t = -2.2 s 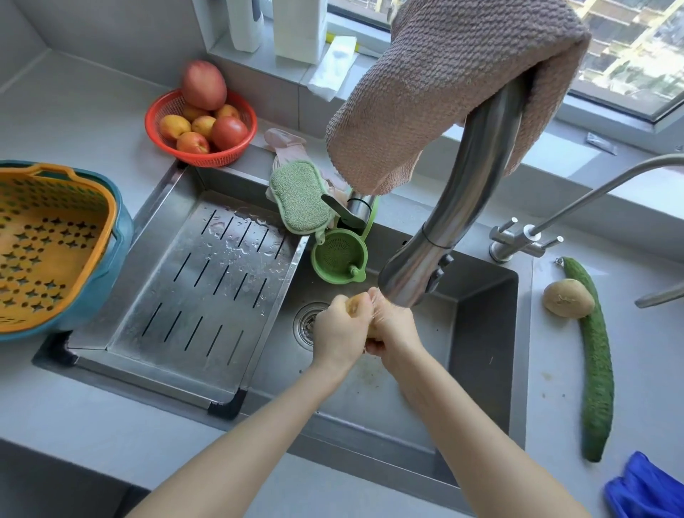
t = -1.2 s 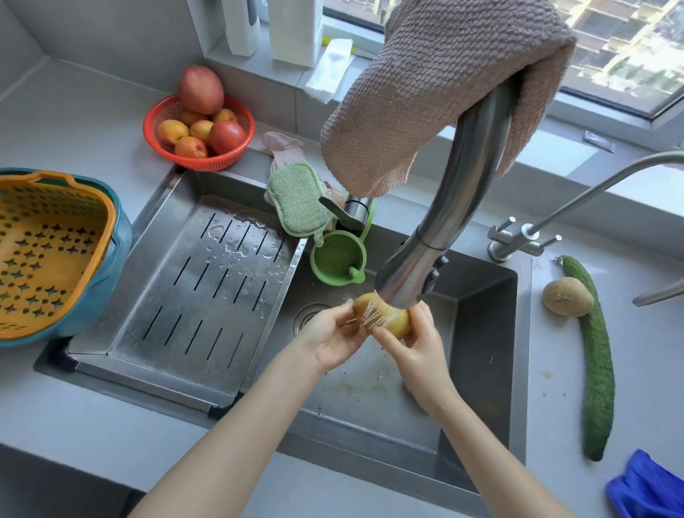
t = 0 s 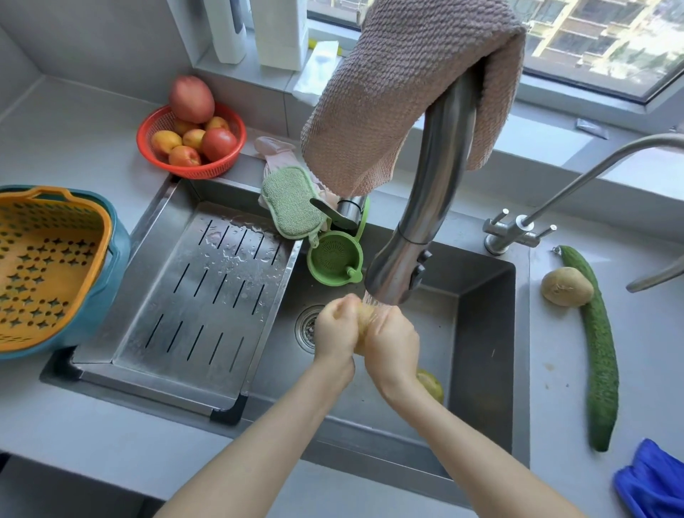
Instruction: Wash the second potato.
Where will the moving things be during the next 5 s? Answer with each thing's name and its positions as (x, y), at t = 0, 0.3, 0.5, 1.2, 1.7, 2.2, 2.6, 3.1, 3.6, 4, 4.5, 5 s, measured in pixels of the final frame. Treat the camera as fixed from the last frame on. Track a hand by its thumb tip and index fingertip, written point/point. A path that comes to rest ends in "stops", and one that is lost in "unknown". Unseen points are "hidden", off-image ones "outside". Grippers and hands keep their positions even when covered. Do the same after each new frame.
knobbly yellow potato: (364, 323) (355, 337) (352, 338) (360, 335) (358, 321) (353, 334) (356, 332) (376, 331) (366, 326) (359, 322) (368, 321) (360, 322)
left hand: (352, 303)/(361, 308) (354, 329)/(375, 331) (365, 317)/(375, 332) (354, 322)/(370, 327) (364, 302)/(355, 321) (347, 306)/(345, 319) (342, 308)/(347, 318) (358, 297)/(356, 305) (349, 292)/(347, 303) (359, 306)/(371, 326) (344, 293)/(346, 320) (341, 295)/(365, 312)
right hand: (381, 303)/(372, 320) (379, 303)/(373, 329) (365, 304)/(370, 327) (362, 299)/(358, 301) (369, 313)/(362, 324) (364, 313)/(352, 312) (358, 313)/(345, 310) (360, 310)/(360, 326) (360, 296)/(360, 320) (385, 303)/(369, 309) (362, 298)/(357, 326) (351, 335)/(367, 327)

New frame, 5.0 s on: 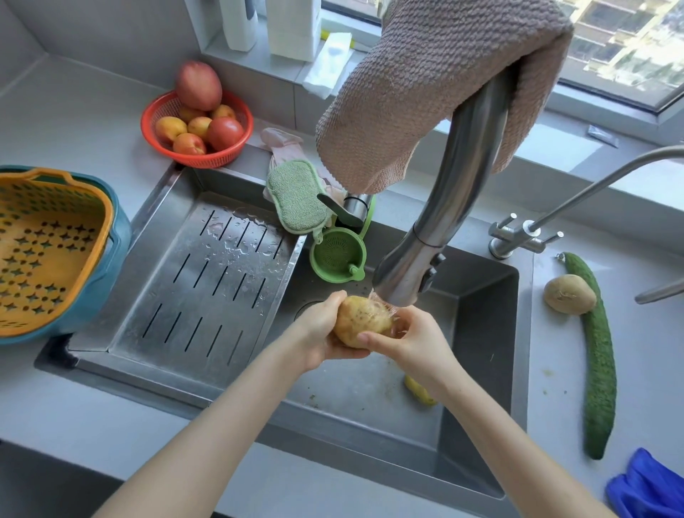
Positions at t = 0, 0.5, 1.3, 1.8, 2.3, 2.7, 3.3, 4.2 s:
left hand: (345, 292)/(367, 311) (363, 295)/(371, 299) (352, 286)/(361, 285) (371, 297)/(363, 300) (356, 318)/(375, 329) (351, 316)/(370, 325) (353, 315)/(375, 328) (363, 295)/(365, 316)
right hand: (354, 334)/(370, 326) (364, 314)/(375, 318) (365, 291)/(361, 306) (371, 296)/(372, 309) (349, 325)/(351, 299) (369, 295)/(362, 307) (370, 296)/(360, 307) (373, 318)/(382, 334)

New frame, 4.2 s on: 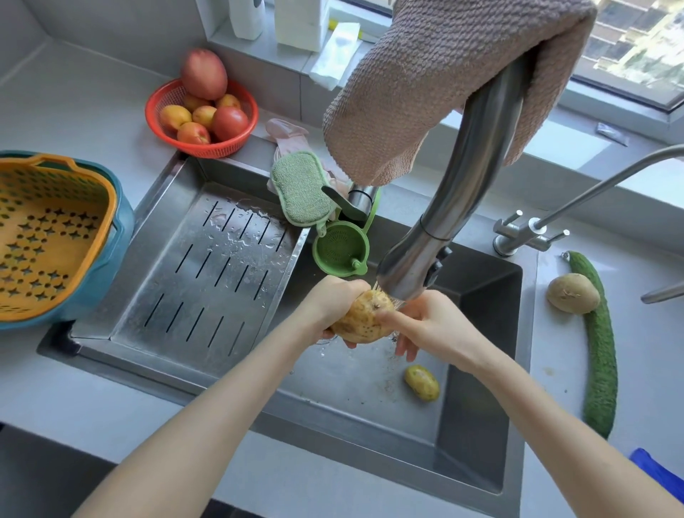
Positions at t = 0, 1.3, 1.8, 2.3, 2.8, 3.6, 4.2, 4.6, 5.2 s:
knobbly yellow potato: (363, 316) (359, 314) (359, 313) (367, 317) (383, 317) (348, 304) (383, 312) (366, 311) (390, 311)
left hand: (366, 289)/(367, 310) (363, 281)/(341, 307) (351, 283)/(339, 309) (353, 292)/(360, 310) (367, 294)/(363, 307) (345, 284)/(360, 308) (363, 288)/(367, 314) (368, 294)/(369, 303) (363, 280)/(372, 312)
right hand: (376, 312)/(385, 328) (376, 311)/(376, 317) (393, 302)/(402, 326) (362, 296)/(365, 310) (367, 295)/(363, 314) (388, 305)/(389, 322) (379, 278)/(390, 288) (380, 292)/(368, 300) (375, 308)/(394, 301)

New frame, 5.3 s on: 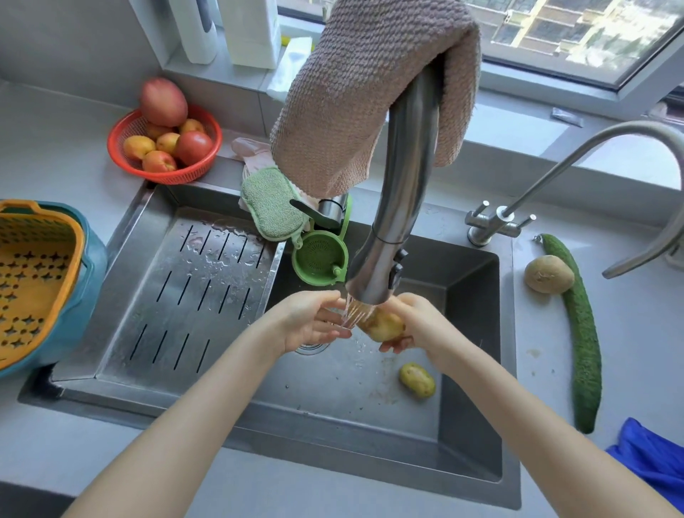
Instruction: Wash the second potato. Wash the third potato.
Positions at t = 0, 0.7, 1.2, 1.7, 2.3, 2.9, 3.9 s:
knobbly yellow potato: (382, 324) (357, 327) (430, 327) (425, 341) (428, 351) stops
smooth round potato: (548, 276) (548, 276) (548, 276) (548, 276) (544, 274) (374, 324) (357, 327)
left hand: (341, 296)/(350, 313) (340, 296)/(347, 307) (339, 307)/(346, 316) (333, 308)/(348, 315) (343, 297)/(356, 309) (368, 292)/(369, 302) (350, 289)/(354, 307)
right hand: (369, 294)/(375, 315) (361, 311)/(326, 337) (419, 339)/(439, 326) (423, 346)/(437, 340) (547, 285)/(560, 245) (373, 304)/(367, 308) (365, 295)/(358, 309)

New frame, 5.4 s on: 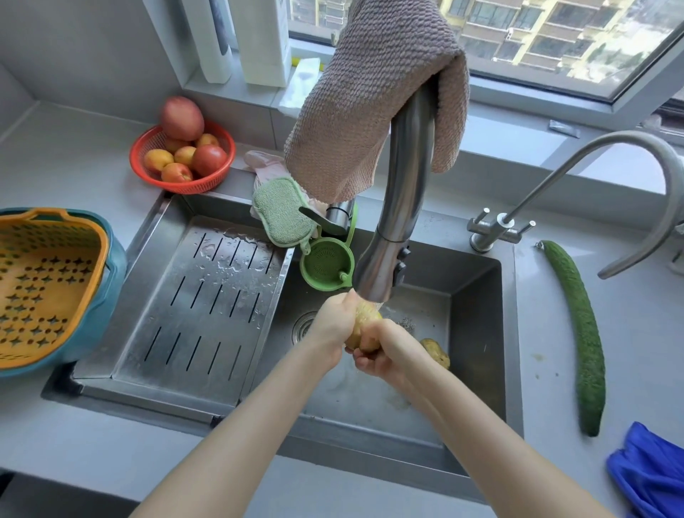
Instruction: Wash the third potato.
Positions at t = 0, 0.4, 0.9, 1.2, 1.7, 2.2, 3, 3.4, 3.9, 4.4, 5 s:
smooth round potato: (363, 326) (368, 326) (361, 324) (352, 325) (377, 320) (355, 322) (364, 331) (358, 318) (358, 316) (369, 320) (344, 314)
left hand: (360, 296)/(370, 311) (371, 299)/(367, 312) (346, 296)/(366, 309) (360, 309)/(366, 320) (358, 297)/(353, 311) (368, 298)/(375, 301) (357, 303)/(367, 308) (348, 293)/(359, 299) (344, 296)/(359, 296) (388, 308)/(378, 299) (326, 284)/(341, 285)
right hand: (364, 348)/(352, 339) (370, 297)/(360, 324) (349, 309)/(368, 315) (342, 322)/(361, 306) (355, 294)/(365, 313) (373, 305)/(368, 308) (359, 304)/(365, 313) (359, 319)/(350, 305) (360, 315)/(352, 298) (363, 306)/(375, 319) (362, 300)/(358, 319)

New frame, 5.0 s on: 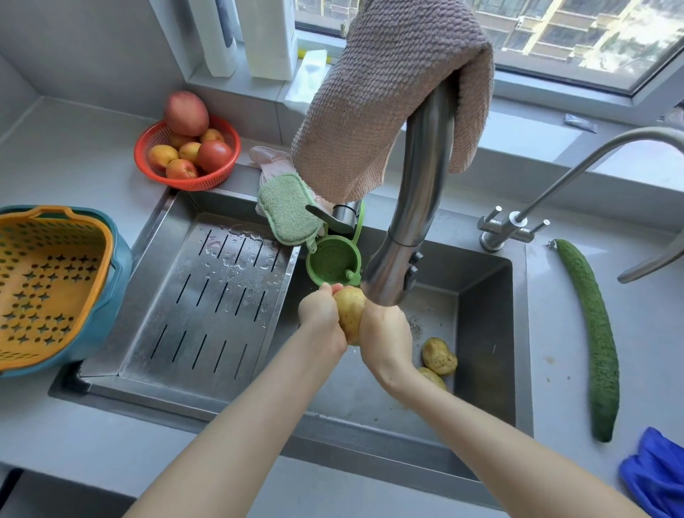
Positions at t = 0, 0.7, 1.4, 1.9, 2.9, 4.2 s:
smooth round potato: (351, 314) (359, 324) (360, 319) (363, 317) (371, 312) (363, 331)
left hand: (333, 284)/(348, 285) (357, 308)/(381, 319) (349, 294)/(354, 302) (350, 284)/(363, 292) (371, 302)/(387, 309) (371, 310)/(386, 322)
right hand: (370, 302)/(366, 321) (386, 311)/(376, 303) (368, 317)/(364, 307) (356, 289)/(355, 311) (353, 319)/(371, 292) (346, 337)/(348, 301)

